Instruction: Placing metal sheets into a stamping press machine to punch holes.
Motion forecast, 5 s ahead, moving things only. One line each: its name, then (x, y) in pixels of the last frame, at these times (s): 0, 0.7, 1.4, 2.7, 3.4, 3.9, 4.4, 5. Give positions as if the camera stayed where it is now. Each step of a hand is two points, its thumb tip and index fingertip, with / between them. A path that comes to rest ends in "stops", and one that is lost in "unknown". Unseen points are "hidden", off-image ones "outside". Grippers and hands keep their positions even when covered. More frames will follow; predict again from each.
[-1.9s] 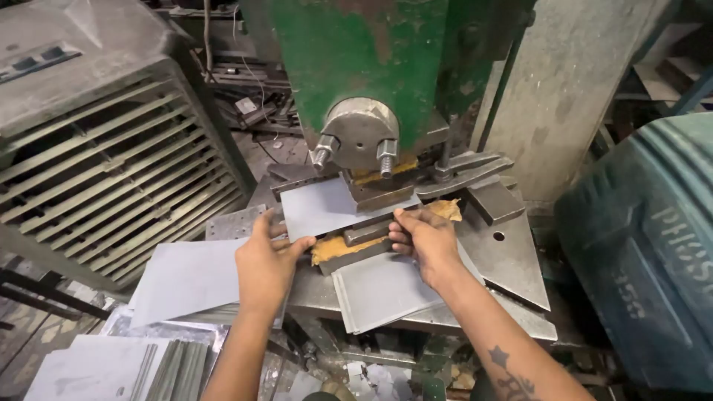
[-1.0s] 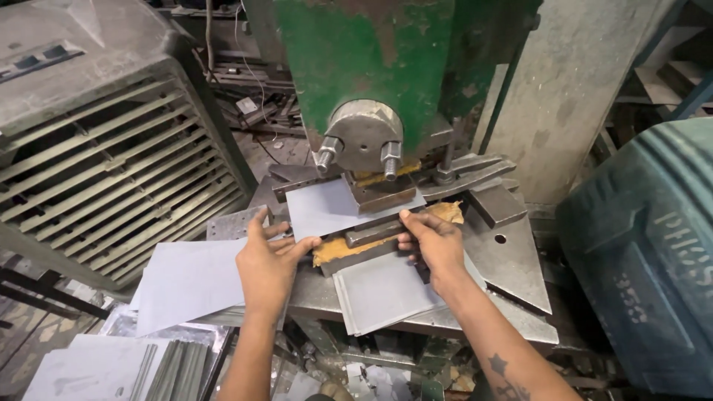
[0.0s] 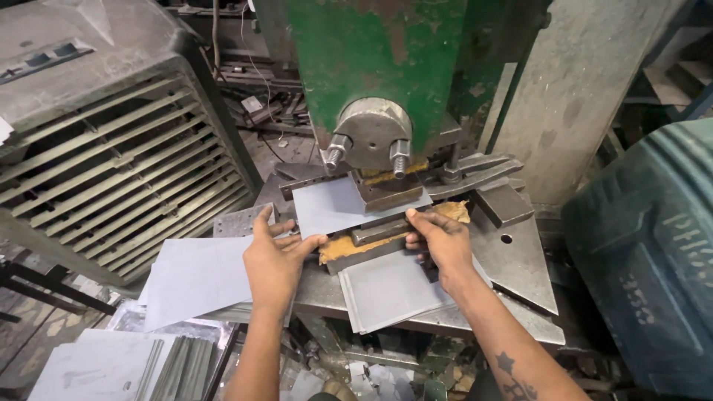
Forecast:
grey metal sheet: (356, 204) (352, 202) (414, 277) (403, 286) stops
grey metal sheet: (216, 278) (216, 278) (216, 278) (353, 209) (357, 203) (355, 204) (354, 199) (388, 241)
left hand: (322, 236)/(268, 207) (323, 238)/(266, 205) (281, 214)/(274, 206) (325, 244)/(282, 216) (327, 238)/(281, 211) (325, 238)/(283, 211) (323, 234)/(298, 215) (271, 213)/(274, 207)
right hand: (411, 212)/(411, 222) (414, 212)/(410, 220) (449, 286)/(447, 295) (409, 217)/(410, 221) (408, 211)/(408, 222) (407, 211)/(406, 223) (408, 209)/(409, 225) (448, 246)/(444, 252)

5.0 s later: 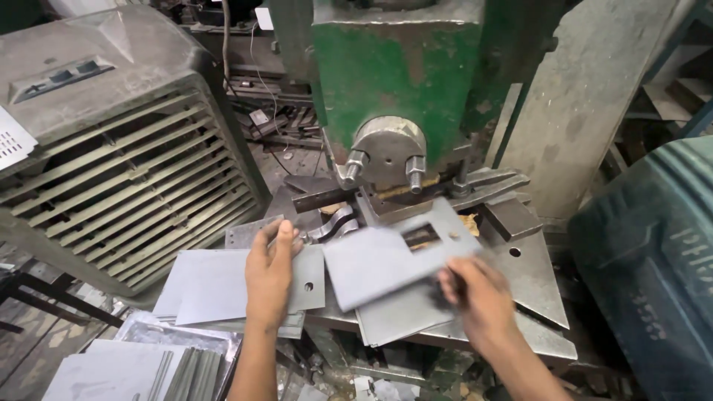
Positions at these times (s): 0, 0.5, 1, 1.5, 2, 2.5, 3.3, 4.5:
grey metal sheet: (399, 256) (419, 299) (419, 299) (419, 299) (419, 299) (419, 299) (419, 299) hidden
grey metal sheet: (247, 285) (262, 287) (358, 270) (369, 220) (368, 218) (369, 218) (371, 221) (424, 298)
left hand: (284, 227)/(285, 220) (308, 230)/(299, 223) (325, 246)/(292, 228) (341, 261)/(297, 223) (333, 253)/(283, 226) (333, 252)/(283, 225) (335, 252)/(284, 225) (226, 245)/(210, 237)
right hand: (455, 262)/(451, 267) (428, 318)/(422, 327) (428, 282)/(428, 285) (420, 226)/(422, 234) (419, 225)/(421, 234) (419, 226)/(419, 237) (419, 226)/(419, 237) (461, 308)/(458, 318)

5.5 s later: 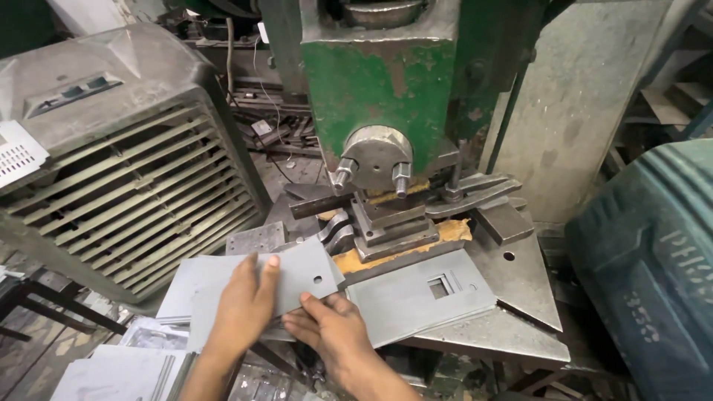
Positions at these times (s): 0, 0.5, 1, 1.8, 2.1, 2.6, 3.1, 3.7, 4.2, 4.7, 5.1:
grey metal sheet: (265, 294) (352, 270) (354, 231) (354, 226) (355, 228) (358, 225) (360, 228) (364, 221) (430, 285) (415, 302) (415, 302)
grey metal sheet: hidden (255, 301) (255, 301) (255, 301) (255, 301) (255, 301) (255, 301) (255, 301) (255, 301) (273, 289) (292, 287)
left hand: (274, 261)/(254, 255) (308, 262)/(272, 256) (326, 263)/(279, 230) (329, 261)/(279, 230) (331, 261)/(282, 233) (331, 258)/(280, 231) (333, 257)/(282, 229) (332, 251)/(270, 224) (290, 234)/(273, 226) (290, 236)/(273, 227) (253, 233)/(255, 223)
right hand: (309, 297)/(306, 301) (403, 280)/(400, 287) (397, 241)/(398, 246) (406, 236)/(407, 244) (410, 235)/(412, 246) (411, 233)/(412, 246) (411, 232)/(412, 245) (411, 229)/(407, 236) (484, 294)/(479, 300) (413, 308)/(406, 319) (346, 282)/(338, 283)

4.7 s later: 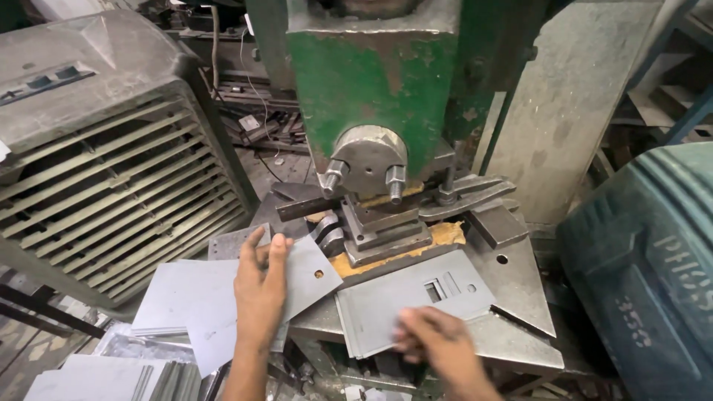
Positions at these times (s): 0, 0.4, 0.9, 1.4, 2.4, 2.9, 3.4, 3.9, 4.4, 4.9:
grey metal sheet: (258, 305) (279, 300) (347, 321) (353, 234) (356, 227) (357, 225) (357, 225) (357, 233) (415, 299) (410, 307)
grey metal sheet: (189, 287) (189, 287) (189, 287) (189, 287) (189, 287) (189, 287) (189, 287) (189, 287) (189, 287) (224, 296)
left hand: (281, 241)/(263, 230) (243, 238)/(245, 226) (278, 266)/(260, 255) (310, 272)/(286, 255) (316, 263)/(277, 248) (317, 261)/(276, 245) (316, 260)/(272, 241) (304, 258)/(300, 253) (293, 250)/(299, 266) (208, 229)/(216, 228)
right hand: (407, 313)/(400, 325) (339, 287)/(330, 288) (414, 288)/(408, 294) (404, 241)/(404, 244) (405, 234)/(407, 246) (406, 234)/(408, 246) (408, 231)/(409, 247) (388, 234)/(382, 243) (435, 313)/(433, 325) (394, 338)/(394, 360)

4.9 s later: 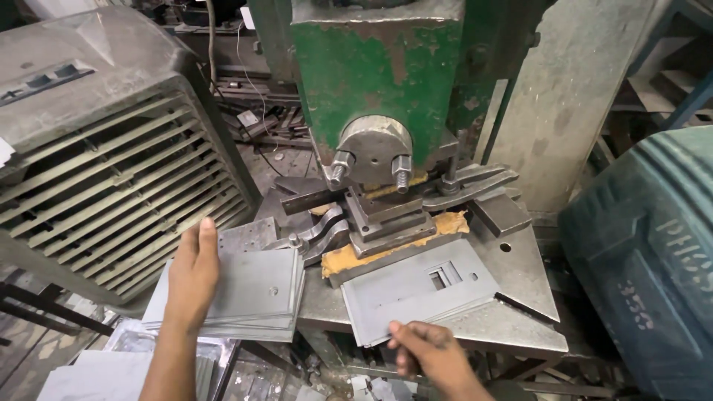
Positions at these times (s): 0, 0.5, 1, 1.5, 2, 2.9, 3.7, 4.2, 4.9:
grey metal sheet: (226, 286) (337, 281) (349, 231) (347, 219) (357, 217) (356, 219) (357, 220) (357, 221) (419, 279)
left hand: (206, 221)/(214, 221) (295, 247)/(268, 233) (294, 245)/(264, 231) (316, 251)/(268, 226) (331, 252)/(271, 229) (319, 251)/(287, 231) (321, 252)/(285, 228) (322, 250)/(280, 221) (269, 227)/(279, 231)
right hand: (395, 327)/(395, 348) (379, 304)/(373, 303) (399, 237)/(400, 240) (396, 224)/(400, 233) (408, 221)/(412, 231) (408, 223)/(409, 234) (407, 222)/(408, 235) (409, 230)/(407, 236) (429, 285)/(423, 292)

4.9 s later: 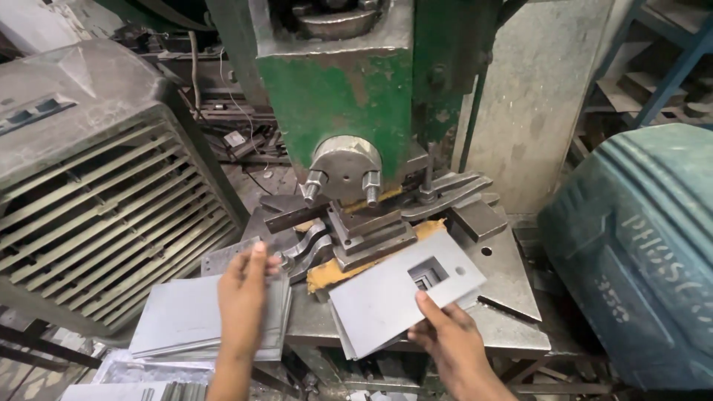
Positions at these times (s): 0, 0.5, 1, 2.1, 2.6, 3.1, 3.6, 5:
grey metal sheet: (206, 313) (160, 331) (293, 286) (343, 232) (342, 232) (343, 232) (341, 232) (406, 295)
grey metal sheet: hidden (201, 309) (201, 309) (201, 309) (201, 309) (201, 309) (201, 309) (287, 321)
left hand: (258, 248)/(269, 251) (122, 349)/(93, 362) (222, 297)/(219, 295) (310, 268)/(265, 250) (310, 267)/(265, 251) (309, 267)/(269, 253) (304, 264)/(284, 251) (298, 274)/(286, 262)
right hand: (420, 294)/(415, 301) (428, 316)/(424, 341) (367, 330)/(358, 322) (377, 237)/(380, 251) (376, 237)/(380, 253) (376, 238)/(381, 252) (377, 235)/(382, 252) (360, 319)/(356, 328)

